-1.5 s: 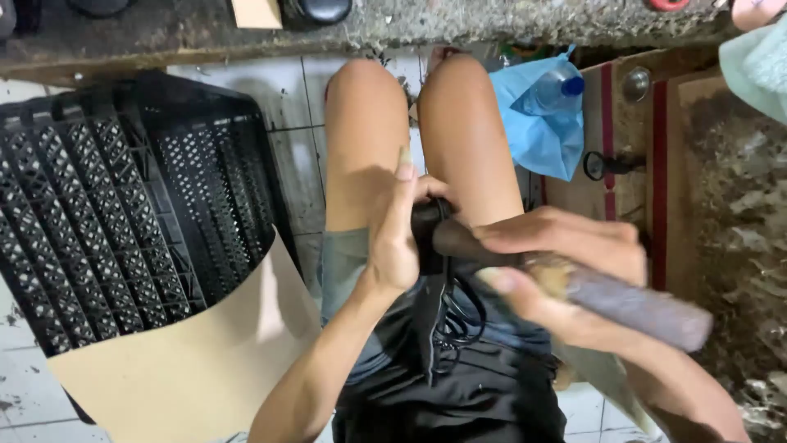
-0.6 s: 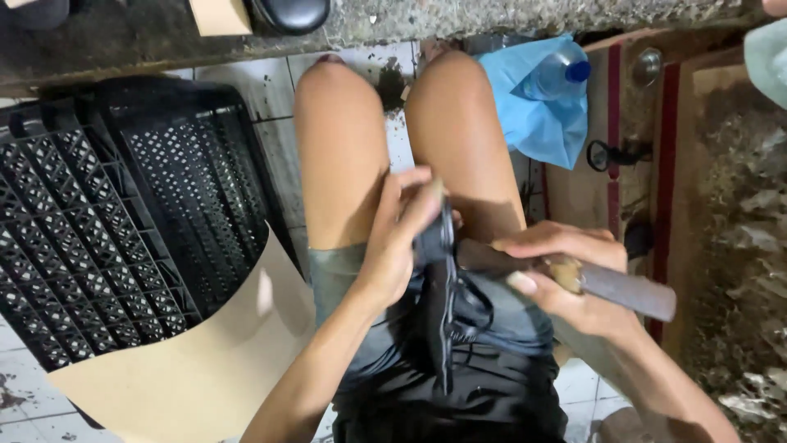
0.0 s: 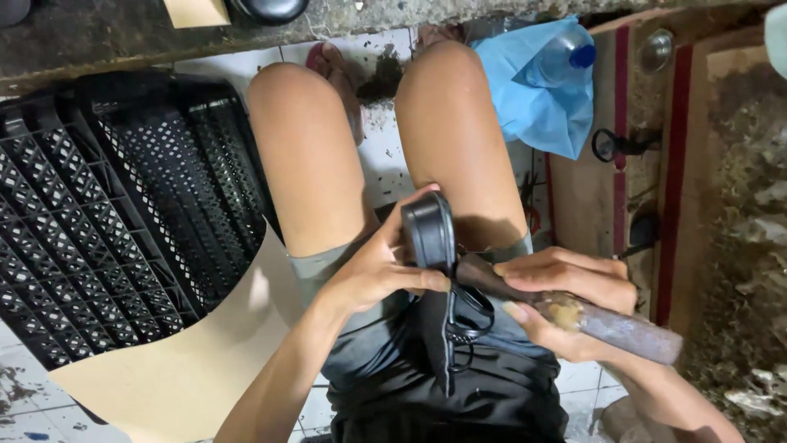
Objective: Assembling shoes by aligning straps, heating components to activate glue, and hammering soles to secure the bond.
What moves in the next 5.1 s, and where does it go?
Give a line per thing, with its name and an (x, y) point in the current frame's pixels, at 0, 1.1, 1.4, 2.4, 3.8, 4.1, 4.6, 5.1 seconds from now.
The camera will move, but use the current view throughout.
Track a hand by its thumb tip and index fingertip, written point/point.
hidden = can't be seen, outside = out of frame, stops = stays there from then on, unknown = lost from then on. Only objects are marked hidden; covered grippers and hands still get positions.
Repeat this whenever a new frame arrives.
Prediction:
cobbler's hammer with black handle: (566, 313) (578, 330) (560, 327) (547, 343) (535, 383) (604, 394) (557, 367) (535, 406)
black strappy heeled sandal: (439, 293) (438, 287) (441, 289) (440, 294) (447, 293) (432, 310) (390, 384) (399, 290)
left hand: (446, 287)/(436, 188) (446, 289)/(433, 183) (448, 289)/(433, 186) (451, 324)/(427, 191) (451, 329)/(436, 191) (443, 317)/(427, 212) (427, 349)/(455, 308) (397, 295)/(361, 235)
right hand: (505, 306)/(508, 282) (521, 328)/(517, 306) (502, 319)/(505, 298) (494, 331)/(496, 317) (493, 351)/(497, 353) (537, 404)/(548, 351) (484, 367)/(486, 315) (457, 377)/(497, 334)

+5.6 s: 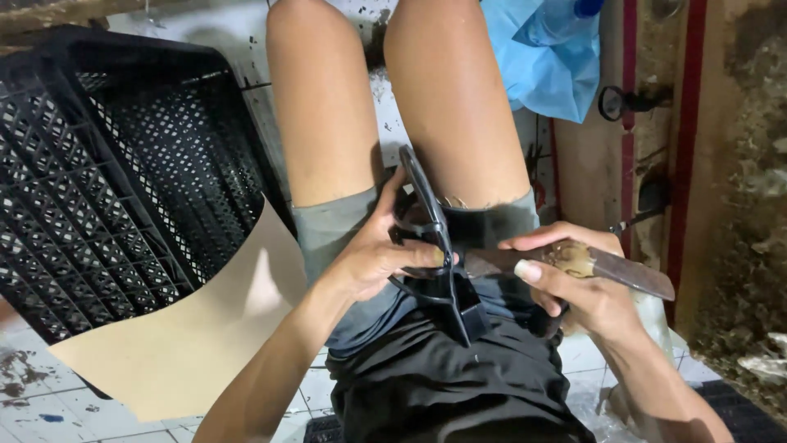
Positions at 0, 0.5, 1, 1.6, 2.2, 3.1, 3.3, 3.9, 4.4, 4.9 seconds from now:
cobbler's hammer with black handle: (568, 262) (534, 257) (544, 248) (565, 260) (578, 219) (404, 328) (404, 328) (404, 328) (404, 328) hidden
black strappy heeled sandal: (437, 246) (436, 240) (441, 241) (438, 241) (427, 244) (428, 206) (453, 200) (461, 181) (458, 233) (455, 248)
left hand: (440, 261)/(409, 165) (440, 251)/(408, 160) (447, 246)/(422, 168) (449, 251)/(420, 169) (435, 243)/(395, 167) (355, 173)/(336, 157) (427, 169)/(401, 156) (452, 174)/(433, 161) (438, 226)/(406, 161) (434, 246)/(387, 196)
right hand: (523, 265)/(515, 247) (480, 269)/(482, 248) (487, 261)/(489, 248) (502, 269)/(501, 247) (498, 232)/(498, 204) (505, 257)/(498, 213) (501, 225)/(512, 208) (489, 192)/(510, 191) (458, 258)/(439, 262) (454, 277)/(462, 262)

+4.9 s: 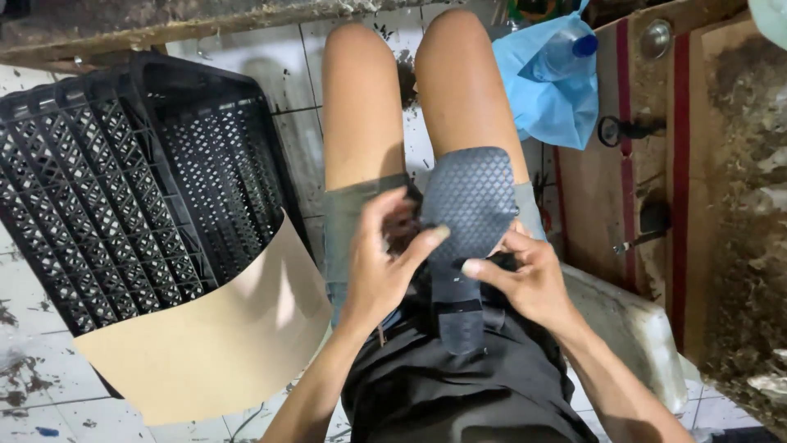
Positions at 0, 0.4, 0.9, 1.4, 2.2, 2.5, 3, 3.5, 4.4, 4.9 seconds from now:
black strappy heeled sandal: (465, 240) (465, 251) (461, 241) (477, 241) (459, 263) (469, 271) (473, 274) (476, 265) (426, 216) (463, 195)
left hand: (447, 233)/(406, 192) (454, 285)/(426, 290) (455, 277)/(445, 282) (467, 272)/(446, 277) (453, 252)/(412, 261) (470, 268)/(440, 266) (479, 281)/(454, 245) (477, 276)/(452, 263) (363, 177)/(359, 140) (428, 186)/(416, 162)
right hand: (463, 268)/(471, 255) (476, 256)/(487, 267) (463, 257)/(477, 265) (476, 249)/(474, 244) (481, 266)/(481, 269) (491, 263)/(500, 238) (491, 240)/(512, 246) (487, 249)/(494, 207) (474, 282)/(495, 205) (553, 161)/(521, 188)

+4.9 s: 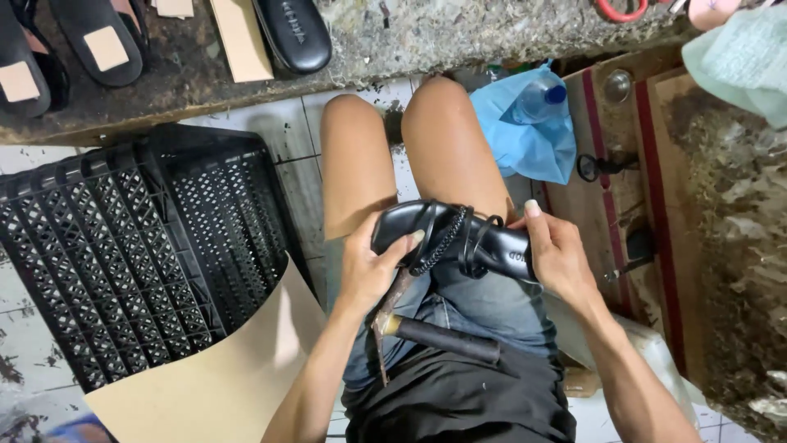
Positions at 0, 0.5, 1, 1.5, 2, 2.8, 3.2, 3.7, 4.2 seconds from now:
black strappy heeled sandal: (453, 241) (422, 205) (406, 202) (402, 253) (411, 220) (421, 236) (509, 320) (450, 367) (388, 340)
black strappy heeled sandal: (293, 31) (293, 31) (293, 31) (293, 31) (293, 31) (229, 97) (326, 179) (405, 220) (314, 217)
left hand: (421, 235)/(408, 214) (461, 272)/(445, 243) (427, 269)/(419, 229) (402, 278)/(304, 204) (305, 40)/(245, 11) (201, 167)/(281, 80) (334, 292)/(333, 188) (447, 361)/(374, 233) (377, 305)/(332, 242)
right hand: (530, 207)/(505, 232) (465, 299)/(467, 248) (474, 278)/(444, 239) (491, 286)/(433, 297) (465, 252)/(456, 204) (477, 280)/(475, 223) (534, 367)/(614, 296) (438, 308)/(500, 262) (384, 294)/(393, 233)

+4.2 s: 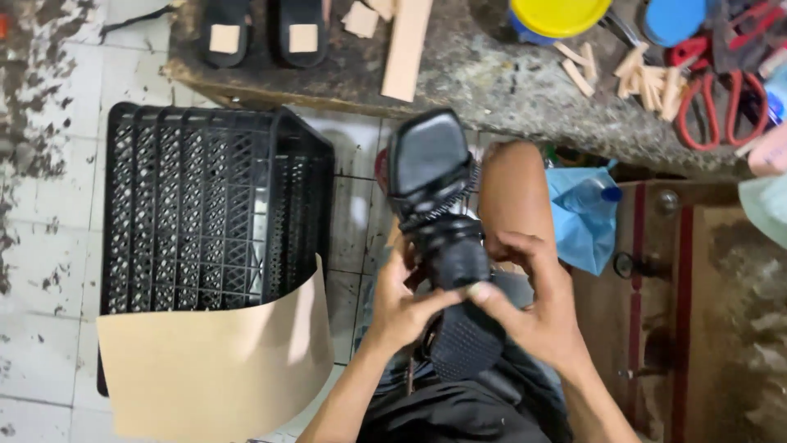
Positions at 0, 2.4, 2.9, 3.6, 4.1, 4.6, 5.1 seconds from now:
left hand: (465, 292)/(435, 231) (695, 251)/(691, 209) outside outside outside outside outside
right hand: (475, 285)/(499, 236) (675, 318)/(652, 247) outside outside outside outside outside

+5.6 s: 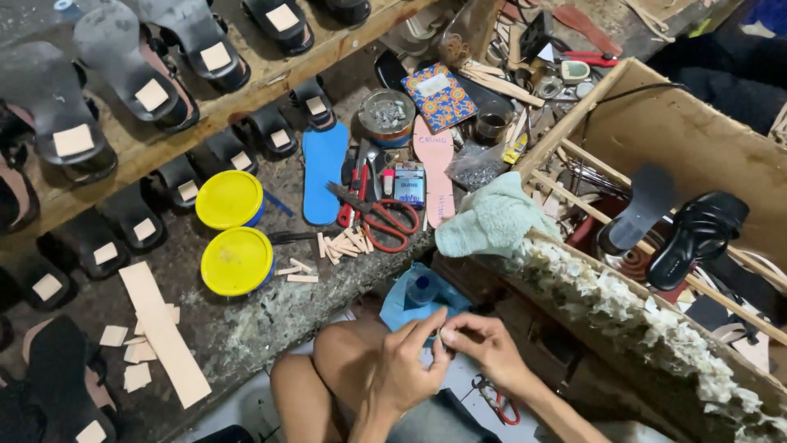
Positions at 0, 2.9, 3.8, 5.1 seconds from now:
dark rubber outsole: hidden hidden (640, 172) (606, 159)
black strappy sandal upper: hidden hidden outside (760, 263)
left hand: (438, 338)/(443, 305) (141, 138)/outside (645, 190)/(633, 195) (586, 212)/(590, 174)

